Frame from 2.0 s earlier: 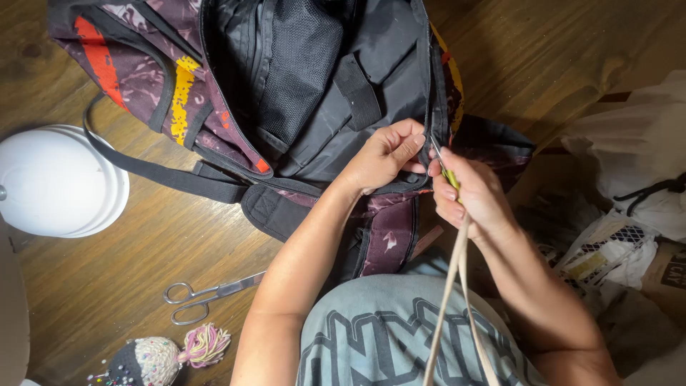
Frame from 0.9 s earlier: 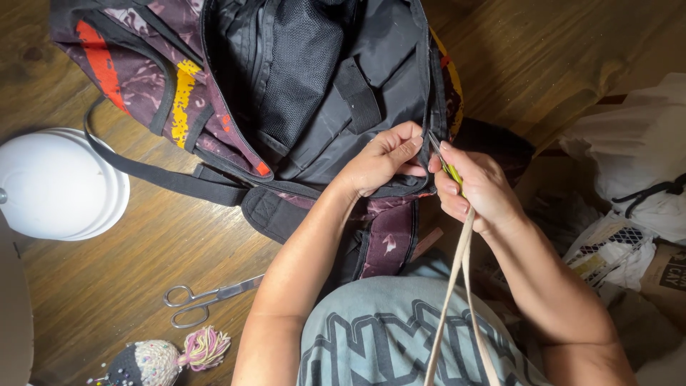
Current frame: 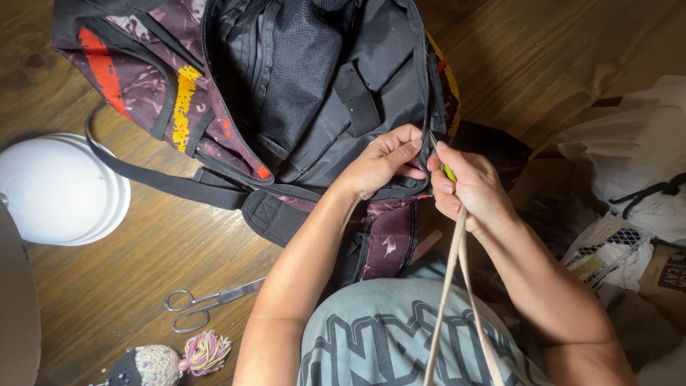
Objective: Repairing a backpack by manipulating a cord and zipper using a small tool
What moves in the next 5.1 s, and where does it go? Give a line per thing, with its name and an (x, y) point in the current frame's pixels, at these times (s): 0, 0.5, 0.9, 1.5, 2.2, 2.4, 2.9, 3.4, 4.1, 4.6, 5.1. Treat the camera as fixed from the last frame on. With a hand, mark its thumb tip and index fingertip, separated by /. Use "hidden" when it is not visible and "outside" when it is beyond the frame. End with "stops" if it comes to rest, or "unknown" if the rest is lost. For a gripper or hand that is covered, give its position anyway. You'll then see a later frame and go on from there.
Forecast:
yellow-green thread snips on a cord: (447, 170) (437, 170) (440, 172) (442, 170) (446, 169) (480, 157) (445, 149) (446, 163) (447, 169) (441, 188) (444, 168)
left hand: (424, 140)/(431, 151) (420, 128)/(425, 136) (424, 129)/(430, 137) (419, 128)/(429, 135) (424, 128)/(432, 137) (417, 127)/(424, 139) (419, 122)/(419, 133) (421, 130)/(415, 132) (421, 144)/(416, 144) (426, 149)/(436, 133) (425, 151)/(433, 133)
right hand: (438, 144)/(426, 166) (433, 143)/(419, 162) (434, 144)/(422, 164) (439, 144)/(424, 163) (439, 142)/(426, 162) (448, 149)/(460, 151) (423, 153)/(446, 137) (429, 167)/(438, 147) (452, 131)/(423, 140) (437, 168)/(422, 180) (439, 162)/(436, 155)

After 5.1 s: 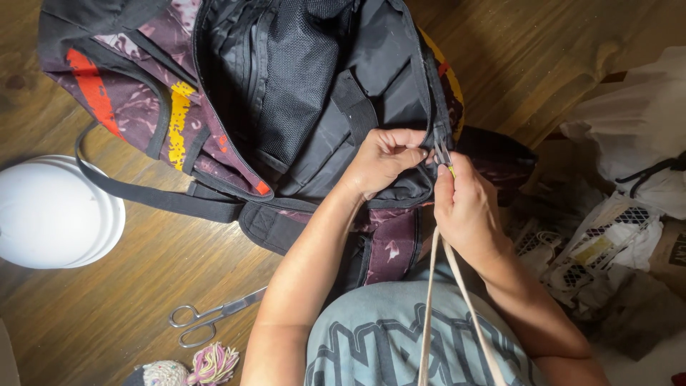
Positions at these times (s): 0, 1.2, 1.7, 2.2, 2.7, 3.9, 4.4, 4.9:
left hand: (430, 155)/(439, 136) (437, 155)/(441, 134) (439, 155)/(443, 133) (440, 154)/(445, 131) (440, 140)/(444, 128) (439, 140)/(447, 130) (433, 146)/(439, 132) (434, 151)/(441, 126)
right hand: (446, 167)/(442, 159) (452, 151)/(435, 165) (445, 149)/(436, 168) (448, 146)/(435, 166) stops

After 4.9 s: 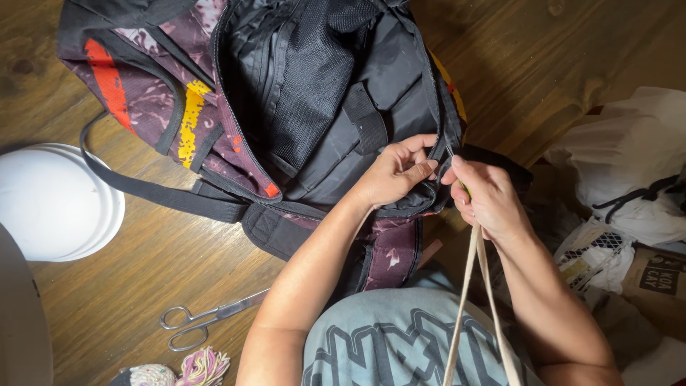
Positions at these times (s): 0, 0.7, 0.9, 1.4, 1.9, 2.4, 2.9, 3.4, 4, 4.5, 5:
yellow-green thread snips on a cord: (460, 182) (455, 177) (455, 172) (459, 179) (464, 161) (453, 160) (460, 159) (471, 153) (467, 180) (467, 174) (464, 176)
left hand: (436, 166)/(444, 143) (436, 171)/(447, 144) (434, 172)/(445, 144) (433, 170)/(444, 141) (426, 171)/(441, 140) (442, 134)/(422, 138) (430, 148)/(431, 147) (441, 144)/(448, 141) (438, 139)/(441, 142) stops
right hand: (454, 159)/(446, 178) (447, 160)/(455, 187) (450, 156)/(447, 180) (449, 152)/(443, 176) (438, 157)/(467, 138) (432, 175)/(428, 157) (437, 155)/(441, 151) (445, 146)/(447, 143) (475, 151)/(443, 168) (467, 137)/(455, 179) (462, 140)/(449, 174)

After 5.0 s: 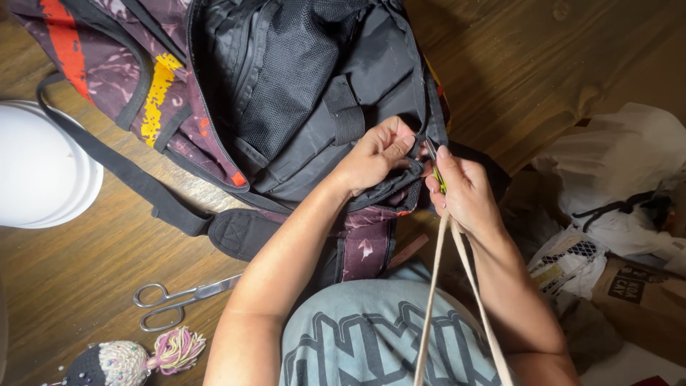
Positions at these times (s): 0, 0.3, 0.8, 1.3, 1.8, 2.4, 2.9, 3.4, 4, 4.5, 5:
yellow-green thread snips on a cord: (441, 180) (437, 176) (436, 177) (436, 177) (460, 184) (446, 180) (442, 177) (438, 174) (434, 171) (461, 168) (497, 149)
left hand: (420, 135)/(418, 143) (418, 134)/(414, 144) (418, 133)/(415, 143) (417, 133)/(413, 144) (416, 133)/(424, 132) (417, 136)/(418, 145) (418, 135)/(418, 144) (418, 139)/(417, 149) (411, 142)/(412, 149) (406, 131)/(421, 126) (410, 124)/(422, 117)
right hand: (442, 144)/(426, 177) (438, 141)/(424, 176) (437, 146)/(423, 174) (438, 149)/(422, 173) (472, 154)/(437, 160) (444, 153)/(427, 168) (440, 151)/(423, 166) (436, 150)/(419, 161) (433, 146)/(417, 156) (463, 150)/(441, 159) (493, 151)/(484, 136)

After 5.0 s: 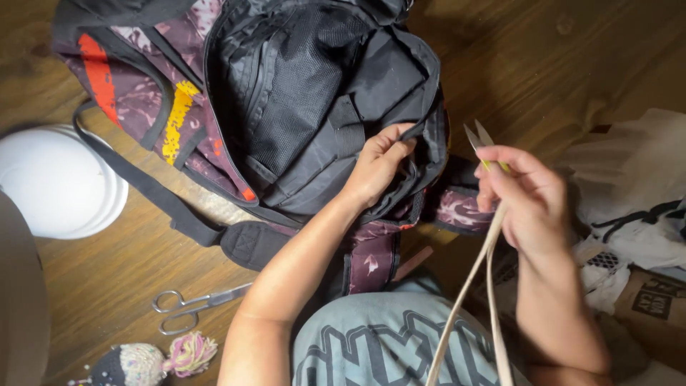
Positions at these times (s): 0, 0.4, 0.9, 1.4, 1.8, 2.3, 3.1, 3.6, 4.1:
purple patterned backpack with black lining: (288, 121) (289, 126) (299, 129) stops
yellow-green thread snips on a cord: (494, 166) (560, 127) (490, 103) (470, 102) (471, 99) (464, 101) (468, 102) (465, 105) (468, 109)
left hand: (412, 141)/(423, 133) (411, 118)/(417, 116) (408, 129)/(417, 127) (407, 129)/(415, 127) (408, 131)/(415, 128) (411, 128)/(419, 128) (402, 127)/(410, 129) (405, 127)/(414, 125) (406, 128)/(415, 125)
right hand: (491, 168)/(482, 153) (552, 128)/(536, 126) (500, 93)/(480, 89) (474, 96)/(469, 85) (469, 95)/(467, 84) (459, 98)/(458, 90) (462, 101)/(468, 89) (456, 105)/(458, 97) (458, 110)/(465, 100)

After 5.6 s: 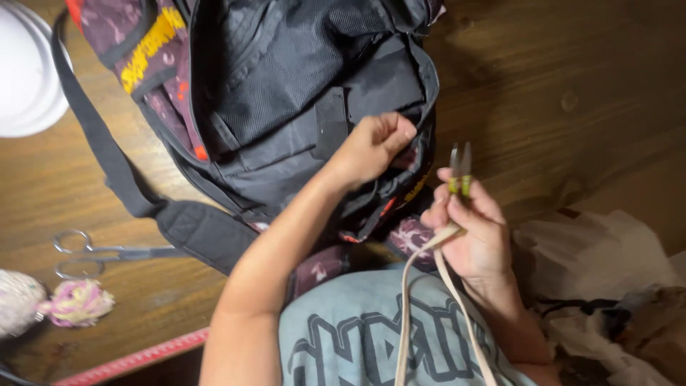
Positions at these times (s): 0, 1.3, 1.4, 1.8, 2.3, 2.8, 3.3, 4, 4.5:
yellow-green thread snips on a cord: (460, 187) (437, 197) (437, 195) (435, 196) (434, 194) (437, 194) (447, 192) (443, 190) (440, 186)
left hand: (414, 131)/(417, 139) (426, 156)/(435, 152) (425, 156)/(435, 153) (423, 158)/(433, 150) (422, 160)/(435, 149) (423, 164)/(432, 148) (424, 164)/(432, 144) stops
right hand: (450, 201)/(445, 170) (441, 175)/(418, 186) (440, 172)/(419, 183) (435, 172)/(421, 183) (437, 171)/(421, 184) (441, 173)/(424, 187) (449, 172)/(432, 189) (445, 165)/(429, 182) (440, 162)/(427, 180)

